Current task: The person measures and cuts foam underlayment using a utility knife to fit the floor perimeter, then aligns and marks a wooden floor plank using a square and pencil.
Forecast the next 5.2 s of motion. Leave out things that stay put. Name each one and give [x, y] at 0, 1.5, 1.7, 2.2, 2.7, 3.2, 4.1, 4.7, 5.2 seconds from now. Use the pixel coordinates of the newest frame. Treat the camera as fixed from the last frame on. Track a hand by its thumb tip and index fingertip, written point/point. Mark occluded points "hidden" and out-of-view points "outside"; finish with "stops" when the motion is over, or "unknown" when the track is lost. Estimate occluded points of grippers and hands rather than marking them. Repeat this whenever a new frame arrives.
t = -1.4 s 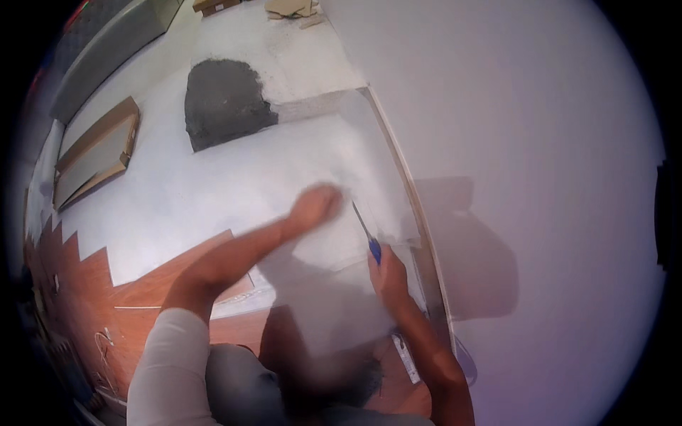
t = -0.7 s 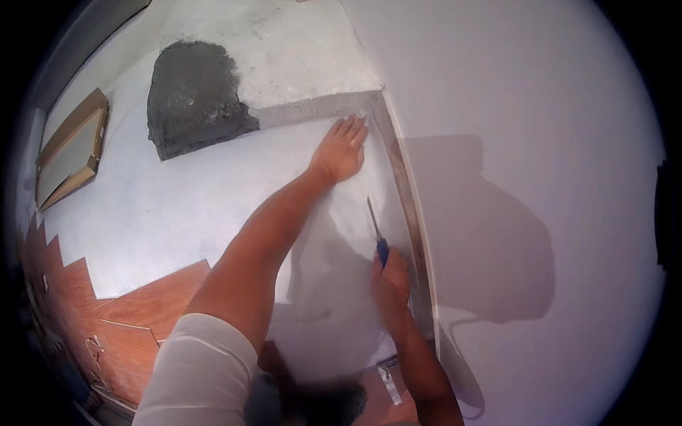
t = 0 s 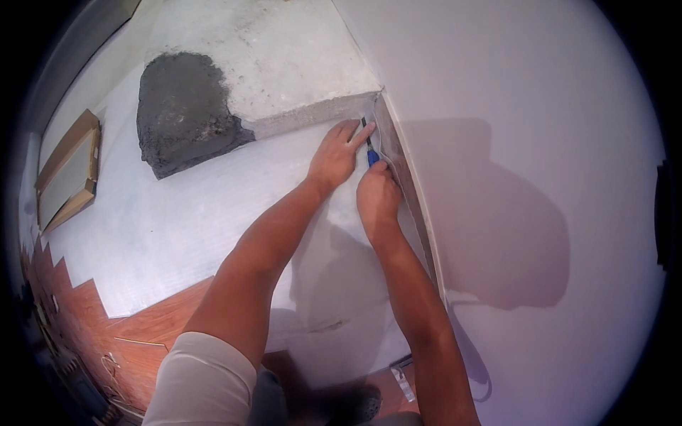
blue utility knife: [370, 149] [416, 318] [411, 311] [395, 335] [395, 335] [395, 335] [395, 335] [395, 335] [412, 335]
white foam offcut strip: hidden hidden [396, 211] [382, 110] [377, 165] [407, 268] [431, 404] [425, 424] [425, 424]
left hand: [348, 147]/[371, 124] [348, 145]/[372, 124] [350, 146]/[369, 124] [369, 147]/[369, 128] [361, 150]/[369, 128] [358, 140]/[361, 128] [365, 310]/[375, 292] [365, 300]/[385, 288] [358, 319]/[373, 298]
right hand: [375, 171]/[379, 173] [410, 339]/[420, 337] [403, 321]/[416, 313] [355, 121]/[367, 119] [338, 166]/[338, 158] [394, 418]/[393, 414] [413, 369]/[417, 361] [385, 374]/[396, 364] [395, 336]/[407, 334]

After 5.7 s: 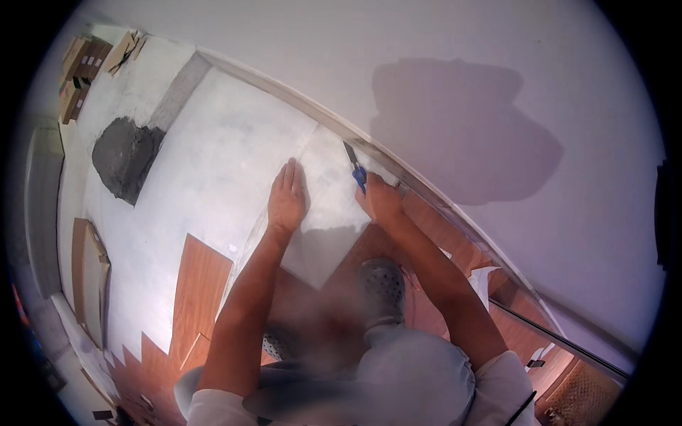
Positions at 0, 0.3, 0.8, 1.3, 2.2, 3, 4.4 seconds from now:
blue utility knife: [357, 170] [370, 185] [348, 155] [346, 151] [407, 194] [404, 198] [432, 234]
left hand: [300, 185]/[300, 165] [315, 177]/[320, 158] [328, 157]/[328, 137] [332, 158]/[328, 132] [335, 156]/[328, 134] [352, 187]/[357, 167] [365, 190]/[368, 169]
right hand: [364, 189]/[373, 184] [376, 203]/[385, 196] [360, 174]/[367, 170] [364, 171]/[367, 167] [417, 216]/[426, 210] [410, 211]/[425, 205] [434, 248]/[448, 234]

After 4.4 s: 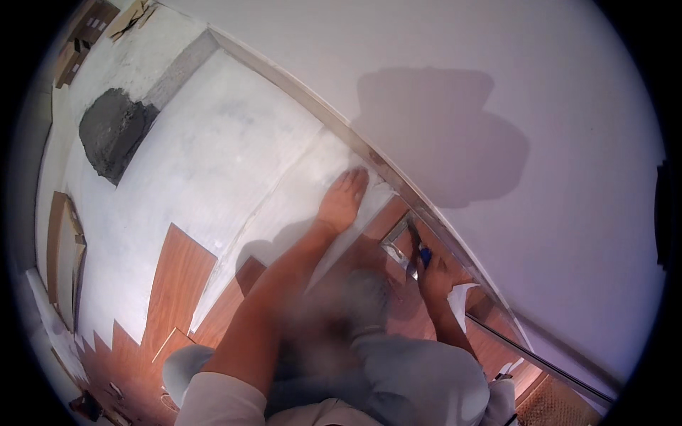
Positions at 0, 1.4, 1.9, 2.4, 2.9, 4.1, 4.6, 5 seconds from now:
blue utility knife: [421, 247] hidden [420, 250] [430, 262] [404, 225] [393, 206] [396, 214] [391, 202]
left hand: [359, 197]/[366, 176] [355, 203]/[364, 184] [368, 203]/[382, 188] [369, 202]/[383, 186] [369, 200]/[372, 176] [362, 201]/[370, 183] [358, 199]/[374, 182] [358, 199]/[368, 177]
right hand: [419, 261]/[434, 248] [387, 201]/[392, 189] [420, 258]/[429, 247] [425, 283]/[435, 268] [408, 250]/[418, 234] [394, 225]/[407, 207] [397, 233]/[410, 216] [393, 225]/[407, 209]

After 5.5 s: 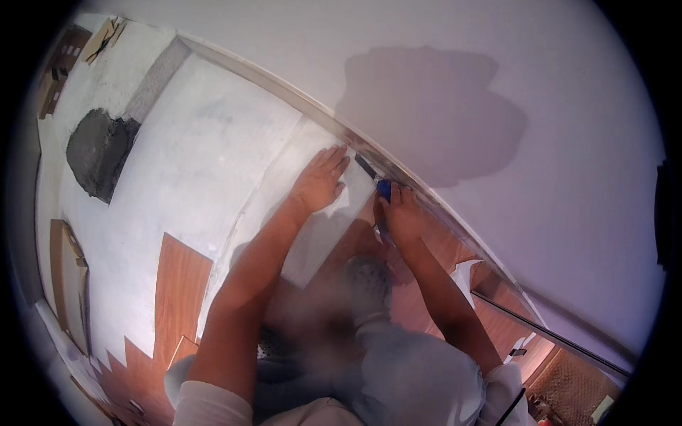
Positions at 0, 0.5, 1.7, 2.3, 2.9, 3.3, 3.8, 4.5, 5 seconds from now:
blue utility knife: [378, 181] [433, 251] [428, 255] [429, 275] stops
short wooden floor plank: [183, 350] [183, 350] [203, 372] [169, 369] [240, 261] [296, 246] [304, 236] [316, 222] [314, 221]
red pencil: hidden hidden hidden [383, 281] [293, 301] [341, 253] [348, 232] [347, 221] [345, 216]
left hand: [340, 181]/[345, 161] [243, 236]/[252, 221] [200, 343]/[186, 334] [140, 374]/[138, 373] [202, 348]/[188, 324] [261, 314]/[256, 291] [247, 272]/[249, 261] [249, 256]/[251, 247] [247, 255]/[248, 245]
right hand: [383, 201]/[395, 184] [431, 263]/[442, 249] [431, 271]/[431, 262] [379, 291]/[374, 286] [297, 321]/[287, 309] [326, 253]/[328, 251] [336, 238]/[340, 237] [339, 228]/[344, 225] [337, 222]/[346, 229]

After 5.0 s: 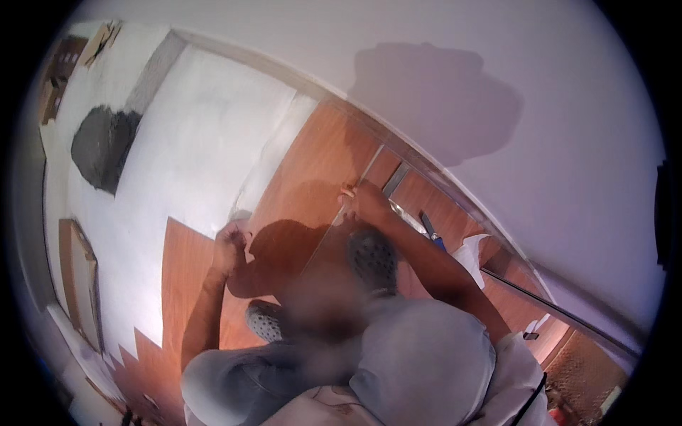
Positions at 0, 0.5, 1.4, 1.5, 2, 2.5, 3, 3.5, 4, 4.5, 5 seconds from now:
metal try square: [394, 200] [394, 200] [394, 200] [394, 200] [394, 200] [394, 200] [394, 200] [394, 200] [394, 200] [403, 200] [267, 251]
short wooden floor plank: [311, 192] [304, 199] [293, 214] [293, 214] [293, 214] [291, 214] [292, 213] [292, 213] [283, 224] [276, 234] [284, 228]
red pencil: [348, 193] [352, 192] [340, 239] [334, 246] [321, 257] [318, 257] [319, 256] [331, 223] [427, 205] [426, 184] [272, 225]
left hand: [249, 235]/[250, 224] [252, 239]/[251, 219] [256, 233]/[256, 204] [255, 233]/[256, 205] [254, 231]/[256, 204] [255, 231]/[255, 203] [254, 231]/[256, 204] [254, 236]/[255, 207] [248, 241]/[244, 222] [230, 243]/[232, 236] [247, 229]/[237, 218]
right hand: [339, 197]/[349, 204] [342, 194]/[353, 199] [325, 242]/[331, 246] [320, 252]/[326, 252] [319, 259]/[314, 257] [318, 260]/[313, 257] [316, 259]/[313, 255] [331, 228]/[332, 228] [411, 219]/[414, 207] [406, 206]/[405, 196] [278, 251]/[270, 243]

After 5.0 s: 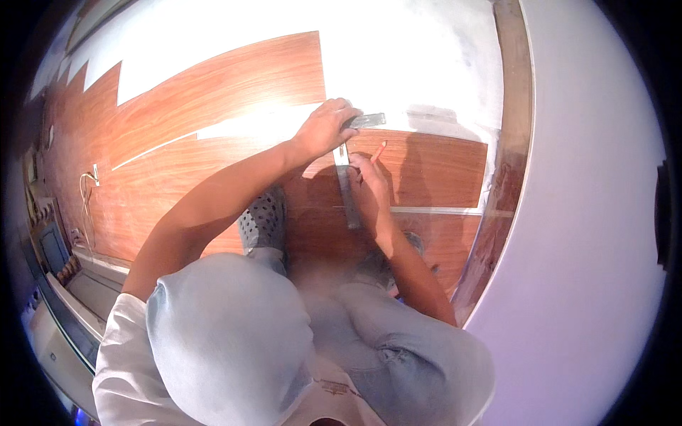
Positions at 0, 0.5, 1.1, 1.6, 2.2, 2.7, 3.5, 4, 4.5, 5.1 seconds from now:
metal try square: [344, 162] [340, 164] [343, 167] [342, 167] [341, 171] [344, 168] [342, 169] [338, 166] [334, 152] [332, 150]
red pencil: [377, 154] [402, 190] [401, 185] [401, 184] [401, 186] [365, 172] [358, 225] [376, 202] [365, 171] [383, 171]
left hand: [357, 129]/[360, 112] [358, 127]/[367, 112] [357, 125]/[366, 111] [355, 125]/[365, 110] [333, 156]/[367, 112] [331, 160]/[369, 114] [332, 159]/[369, 114] [327, 125]/[339, 113] [262, 94]/[262, 74] [240, 66]/[235, 51]
right hand: [353, 174]/[355, 161] [380, 199]/[381, 192] [379, 198]/[380, 188] [380, 197]/[380, 188] [378, 197]/[379, 187] [356, 187]/[361, 163] [362, 227]/[357, 212] [377, 221]/[372, 208] [346, 203]/[356, 177] [363, 198]/[370, 180]

